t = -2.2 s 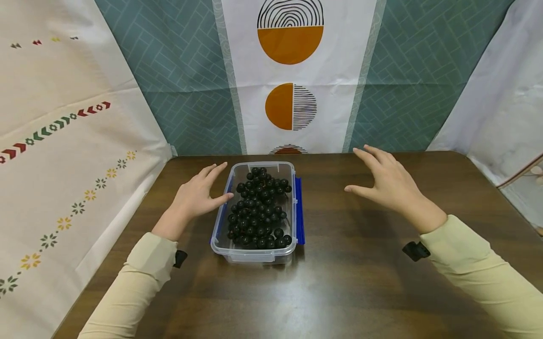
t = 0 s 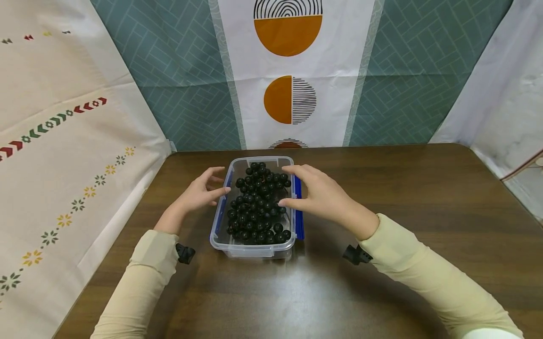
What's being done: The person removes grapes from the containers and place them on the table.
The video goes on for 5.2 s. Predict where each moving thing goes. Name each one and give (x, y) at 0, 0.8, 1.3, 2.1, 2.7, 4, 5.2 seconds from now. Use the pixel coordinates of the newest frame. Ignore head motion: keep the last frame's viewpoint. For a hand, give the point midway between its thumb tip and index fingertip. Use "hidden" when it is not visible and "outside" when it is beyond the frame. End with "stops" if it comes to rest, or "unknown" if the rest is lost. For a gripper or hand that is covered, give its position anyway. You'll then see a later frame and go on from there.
right hand: (279, 186) (258, 198) (250, 204) (244, 212) (241, 217) (235, 225) (238, 234)

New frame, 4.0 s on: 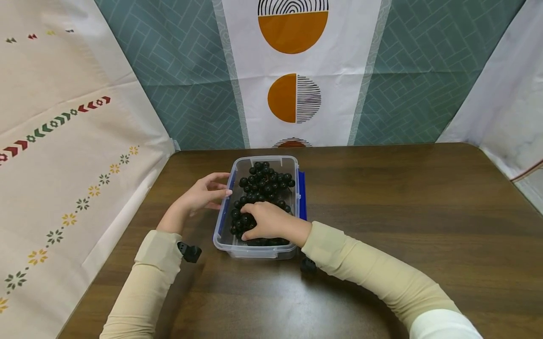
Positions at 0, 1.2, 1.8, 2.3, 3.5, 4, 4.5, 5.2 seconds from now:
right hand: (238, 225) (241, 234) (241, 236) (238, 238) (238, 236) (237, 232) (238, 230) (240, 223)

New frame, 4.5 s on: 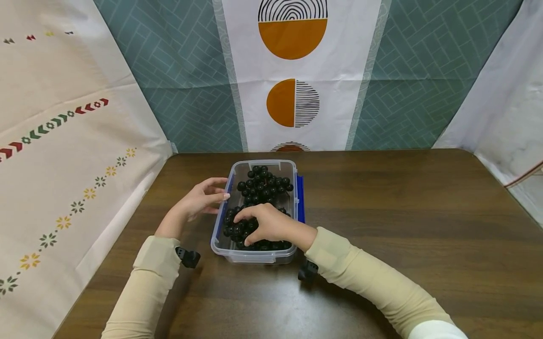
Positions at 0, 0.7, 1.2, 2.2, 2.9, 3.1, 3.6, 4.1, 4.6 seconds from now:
bunch of dark grapes: (248, 232) (250, 228) (252, 223) (257, 212) (262, 204) (263, 200) (267, 193) (274, 187) (283, 182)
right hand: (236, 234) (239, 227) (240, 223) (246, 207) (250, 194) (253, 191) (259, 181) (268, 174) (279, 168)

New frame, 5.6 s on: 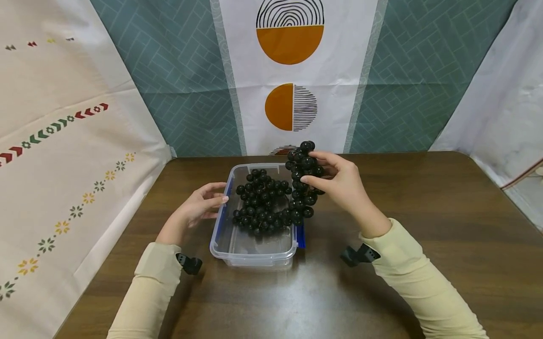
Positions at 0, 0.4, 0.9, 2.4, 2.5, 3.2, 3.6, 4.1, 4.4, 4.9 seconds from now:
bunch of dark grapes: (303, 179) (308, 178) (318, 176) (319, 188) (319, 188) (316, 189) (320, 191) (325, 192) (329, 193) (332, 194)
right hand: (305, 165) (311, 163) (318, 162) (319, 175) (318, 174) (316, 177) (320, 178) (325, 178) (328, 179) (332, 179)

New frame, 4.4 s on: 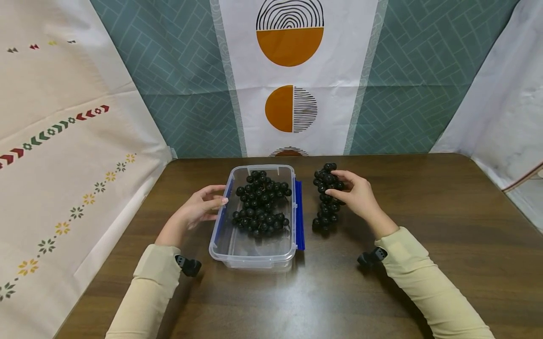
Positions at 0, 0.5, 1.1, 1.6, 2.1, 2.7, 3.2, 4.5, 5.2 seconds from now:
right hand: (327, 181) (332, 181) (333, 180) (333, 181) (335, 182) (333, 182) (331, 182) (334, 184) (338, 187)

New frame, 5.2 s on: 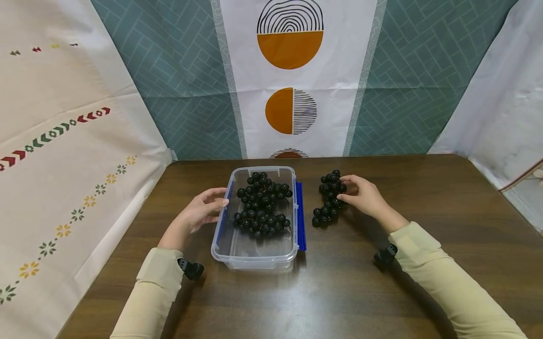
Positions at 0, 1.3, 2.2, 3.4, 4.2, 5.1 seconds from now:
right hand: (338, 187) (338, 194) (330, 207) (315, 220) (298, 227) (281, 225)

